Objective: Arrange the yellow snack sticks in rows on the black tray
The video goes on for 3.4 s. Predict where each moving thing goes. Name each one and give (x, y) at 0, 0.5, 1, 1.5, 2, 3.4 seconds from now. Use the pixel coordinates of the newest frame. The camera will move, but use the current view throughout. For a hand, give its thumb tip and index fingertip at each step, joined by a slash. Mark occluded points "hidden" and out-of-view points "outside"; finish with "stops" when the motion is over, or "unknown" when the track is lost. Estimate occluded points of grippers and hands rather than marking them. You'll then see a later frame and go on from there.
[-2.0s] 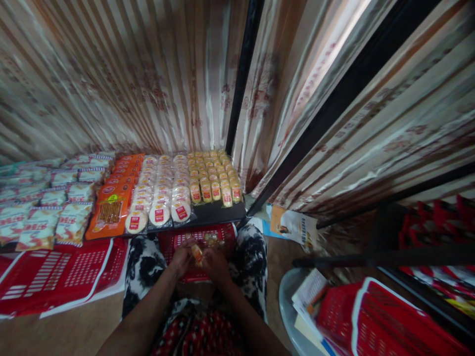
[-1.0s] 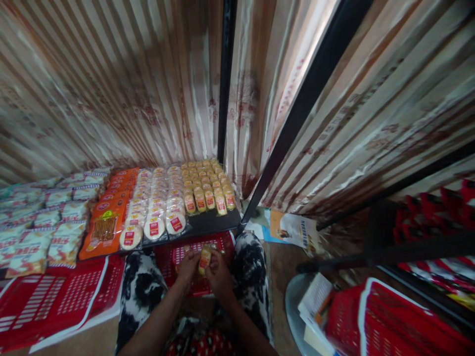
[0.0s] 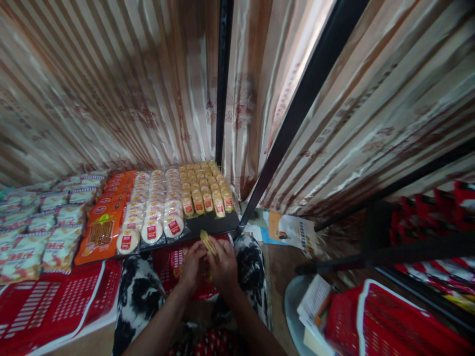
yellow snack pack with red label: (208, 242) (209, 226) (209, 222) (208, 217) (208, 212) (209, 212)
left hand: (208, 251)/(208, 245) (209, 236)/(207, 226) (207, 230)/(205, 219) (207, 225)/(205, 215) (207, 223)/(206, 212) (207, 227)/(206, 214)
right hand: (213, 252)/(210, 237) (217, 232)/(215, 227) (215, 229)/(213, 217) (213, 228)/(211, 214) (212, 229)/(210, 215) (216, 231)/(212, 220)

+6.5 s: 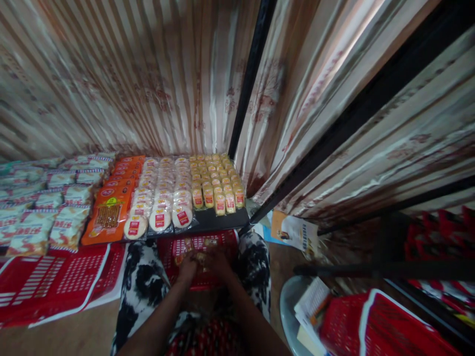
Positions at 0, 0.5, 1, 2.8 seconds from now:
yellow snack pack with red label: (200, 258) (203, 259) (208, 257) (206, 242)
left hand: (201, 256)/(200, 251) (204, 264)/(204, 251) (208, 266)/(209, 252) (206, 248)/(210, 251)
right hand: (206, 258)/(204, 253) (210, 252)/(207, 253) (212, 245)/(210, 253) (209, 244)/(206, 237)

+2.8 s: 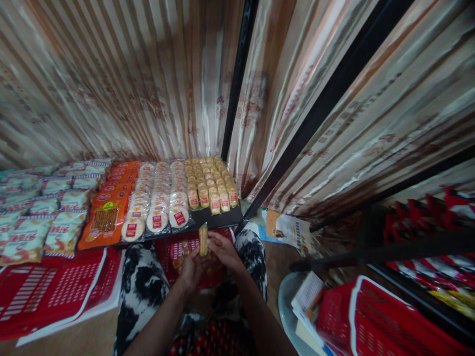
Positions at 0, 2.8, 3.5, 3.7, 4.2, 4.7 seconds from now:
yellow snack pack with red label: (203, 240) (205, 230) (203, 225) (204, 222) (204, 213) (205, 209)
left hand: (203, 246)/(207, 248) (202, 230)/(204, 234) (203, 229)/(202, 228) (203, 227)/(202, 224) (202, 220)/(201, 214) (204, 218)/(203, 211)
right hand: (206, 241)/(203, 235) (209, 240)/(206, 235) (213, 232)/(209, 226) (214, 229)/(209, 222) (211, 224)/(207, 214) (209, 226)/(204, 214)

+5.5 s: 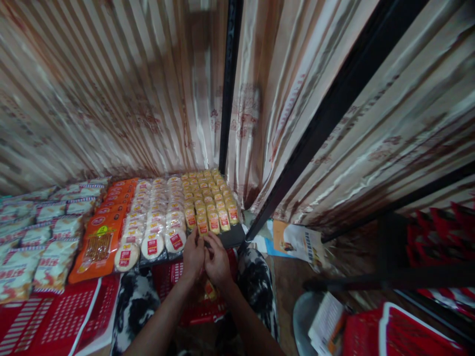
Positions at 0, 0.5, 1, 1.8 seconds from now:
right hand: (207, 250)/(201, 236) (208, 249)/(203, 238) (215, 244)/(211, 234) (216, 248)/(211, 238)

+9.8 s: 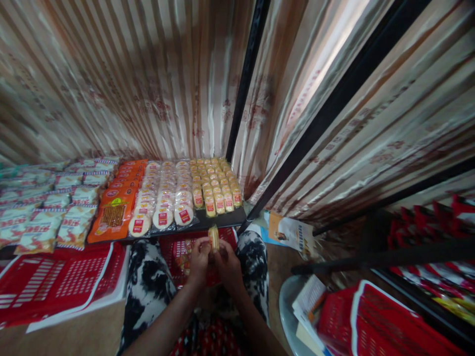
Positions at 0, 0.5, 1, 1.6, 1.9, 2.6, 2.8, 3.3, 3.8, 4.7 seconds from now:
yellow snack pack with red label: (214, 239) (212, 238) (208, 233) (204, 219) (202, 211) (200, 205) stops
right hand: (216, 250)/(215, 241) (218, 248)/(216, 238) (216, 241)/(212, 232) (210, 228)/(208, 217) (208, 224)/(207, 212) (202, 222)/(202, 210) (201, 223)/(201, 211) stops

